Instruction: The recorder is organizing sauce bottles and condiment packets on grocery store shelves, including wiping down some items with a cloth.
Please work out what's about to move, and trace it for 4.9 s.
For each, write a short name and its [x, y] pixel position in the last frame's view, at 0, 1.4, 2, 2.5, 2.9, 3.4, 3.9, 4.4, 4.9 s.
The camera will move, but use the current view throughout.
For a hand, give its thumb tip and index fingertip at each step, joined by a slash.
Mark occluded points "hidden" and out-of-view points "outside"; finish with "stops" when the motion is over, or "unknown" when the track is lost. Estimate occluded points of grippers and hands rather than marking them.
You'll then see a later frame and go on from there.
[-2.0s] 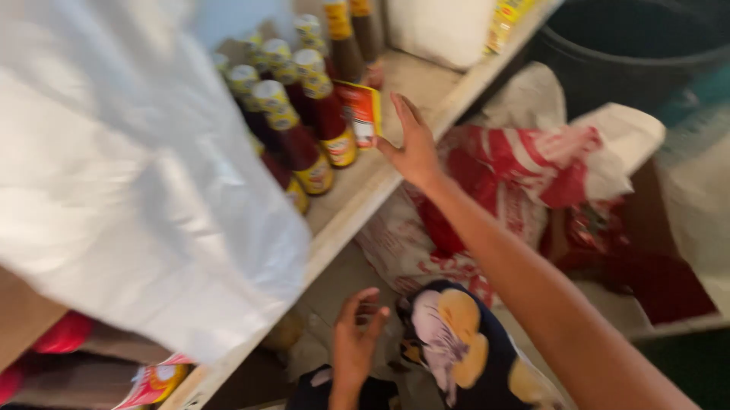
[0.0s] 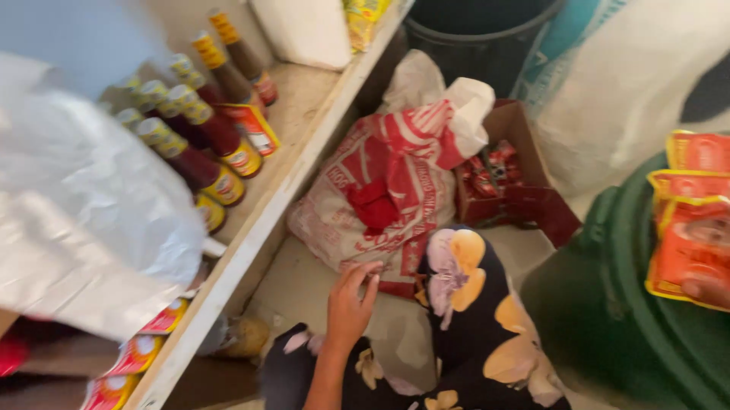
orange Lorins sauce pouch: [691, 253] [350, 152] [316, 165] [317, 173] [315, 178] [319, 182] [313, 183] [326, 194] [302, 228]
left hand: [375, 278]/[377, 265] [341, 154]/[349, 151] [314, 161]/[313, 161] [306, 171]/[309, 171] [311, 169]/[301, 165] [317, 170]/[302, 166] [298, 191]/[284, 192] [315, 197]/[306, 195] [303, 219]/[294, 218]
right hand: [682, 271]/[687, 219] [354, 138]/[350, 140] [332, 187]/[343, 176] [334, 198]/[338, 183] [347, 205]/[351, 200] [353, 209]/[353, 210] [359, 202]/[361, 213] [358, 228]/[352, 211] [322, 142]/[312, 127]

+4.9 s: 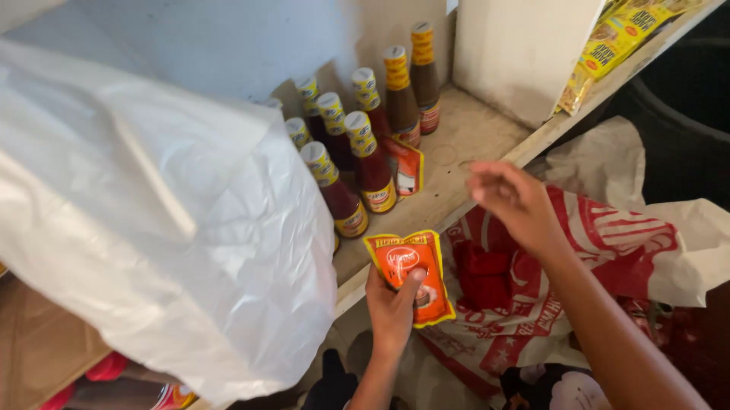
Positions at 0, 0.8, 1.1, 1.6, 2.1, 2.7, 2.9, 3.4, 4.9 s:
orange Lorins sauce pouch: [411, 277] [430, 290] [428, 287] [422, 273] [392, 328] [400, 330] [399, 370] [408, 372] [415, 339]
brown sauce bottle with yellow neck: [424, 81] [431, 76] [435, 86] [479, 98] [476, 268] outside outside outside outside
left hand: [418, 269]/[406, 260] [443, 288]/[424, 265] [439, 284]/[423, 264] [431, 266]/[417, 255] [396, 308]/[392, 301] [391, 320]/[382, 302] [385, 321]/[373, 301] [398, 322]/[381, 301] [401, 324]/[397, 309]
right hand: [479, 195]/[475, 171] [429, 120]/[433, 80] [422, 120]/[440, 89] [456, 144]/[474, 110] [467, 302]/[479, 215] outside/[40, 392] outside outside outside

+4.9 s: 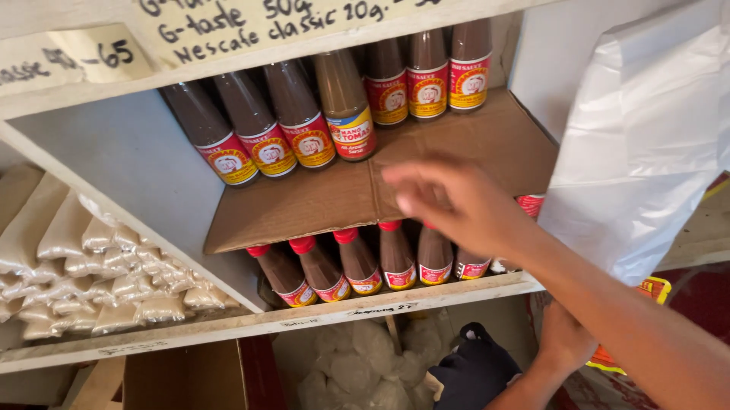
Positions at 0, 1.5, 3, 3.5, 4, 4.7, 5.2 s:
orange Lorins sauce pouch: [630, 328] [595, 361] [595, 338] [594, 352] stops
brown sauce bottle with yellow neck: hidden [640, 137] hidden hidden [480, 331] [607, 321] [592, 302]
red cloth: [663, 335] [663, 335] [663, 335] [663, 335] [663, 335] [635, 306] outside
left hand: [613, 310]/[601, 300] [628, 343]/[611, 333] [640, 370]/[630, 335] [522, 397]/[520, 382] [506, 401]/[489, 354] [630, 384]/[609, 337] [607, 350]/[593, 304]
right hand: [405, 203]/[389, 175] [631, 171]/[655, 142] [515, 289]/[475, 268] outside/[361, 388] [530, 406]/[494, 337] [622, 319]/[639, 290] outside

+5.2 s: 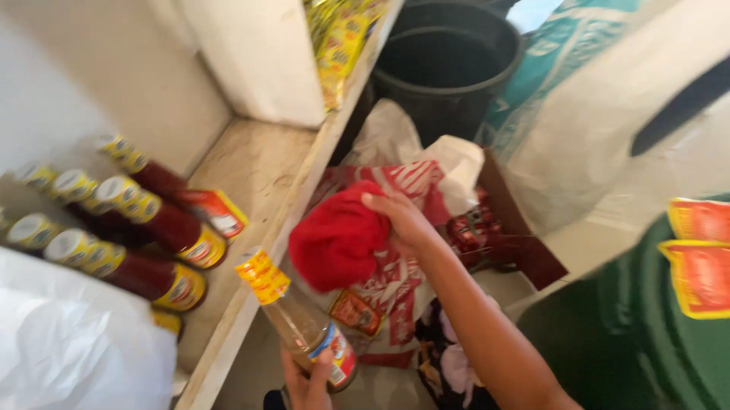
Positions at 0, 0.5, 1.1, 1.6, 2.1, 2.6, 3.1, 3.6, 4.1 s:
brown sauce bottle with yellow neck: [299, 323] [315, 327] [338, 332] [356, 338] [291, 351] [310, 343] [320, 351] [323, 358] [379, 386]
red cloth: [339, 237] [372, 284] [328, 302] [341, 271] [319, 382] outside [378, 334] [309, 347] [347, 310]
right hand: [363, 205]/[349, 204] [306, 318]/[300, 304] [342, 332]/[334, 324] [383, 280]/[376, 277] [357, 384]/[342, 354] [331, 372]/[332, 322] [415, 379]/[403, 363] [345, 358]/[331, 346] [383, 299]/[373, 297]

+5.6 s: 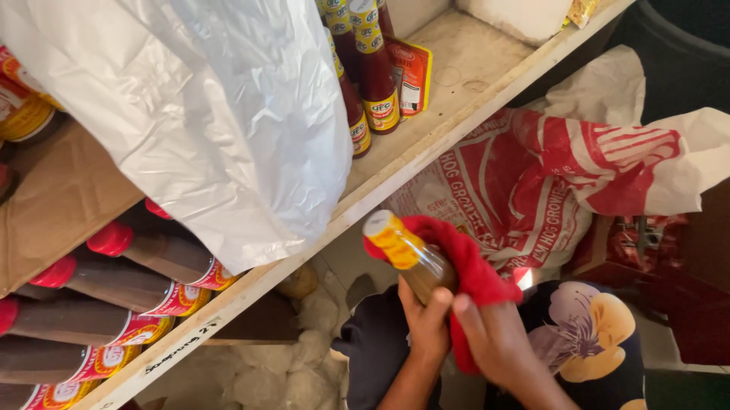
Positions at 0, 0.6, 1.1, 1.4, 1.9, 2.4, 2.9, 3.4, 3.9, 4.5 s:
brown sauce bottle with yellow neck: outside outside outside outside outside outside outside outside outside [405, 388]
brown sauce bottle with yellow neck: [420, 264] [449, 285] outside outside outside [6, 106] stops
red cloth: [465, 271] [510, 288] [465, 277] [449, 273] [428, 284] [428, 279] [422, 291] [418, 298] [439, 307] [467, 320]
left hand: [444, 290]/[418, 250] [495, 319]/[428, 256] outside/[179, 367] [13, 281]/outside [59, 129]/outside [73, 114]/outside outside outside [355, 408]/[303, 408] [401, 369]/[369, 365]
right hand: [461, 297]/[460, 285] [514, 291]/[494, 272] unknown

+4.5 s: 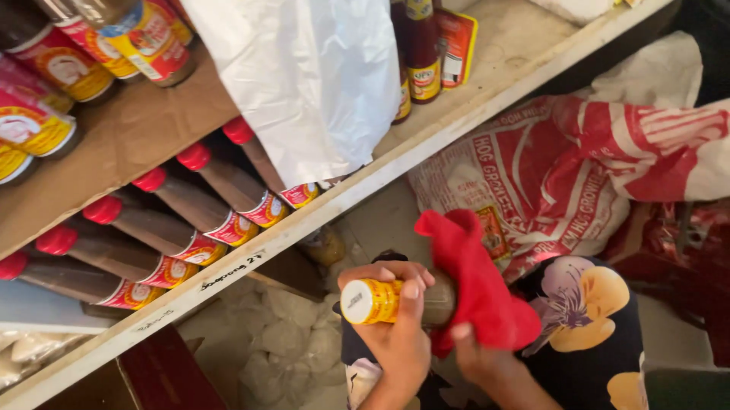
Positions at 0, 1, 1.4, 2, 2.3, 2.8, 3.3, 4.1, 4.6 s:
brown sauce bottle with yellow neck: [411, 303] [441, 281] [426, 241] [444, 238] [422, 241] [456, 245] [483, 287] [485, 270] [463, 264]
red cloth: [479, 282] [480, 328] [499, 278] [499, 301] [506, 268] [489, 319] [503, 219] [517, 262] [494, 303]
left hand: [409, 281]/[382, 277] [450, 267]/[441, 239] [436, 227]/[417, 202] [436, 224]/[442, 205] [403, 225]/[410, 208] [445, 220]/[459, 205] [477, 267]/[476, 256] [499, 277]/[481, 255] [462, 272]/[456, 236]
right hand: [474, 283]/[463, 279] [483, 286]/[457, 284] [473, 272]/[469, 246] [489, 269]/[472, 260] [461, 332]/[470, 293] [489, 268]/[466, 259] [495, 262]/[490, 232] [555, 279]/[530, 244] [499, 270]/[470, 262]

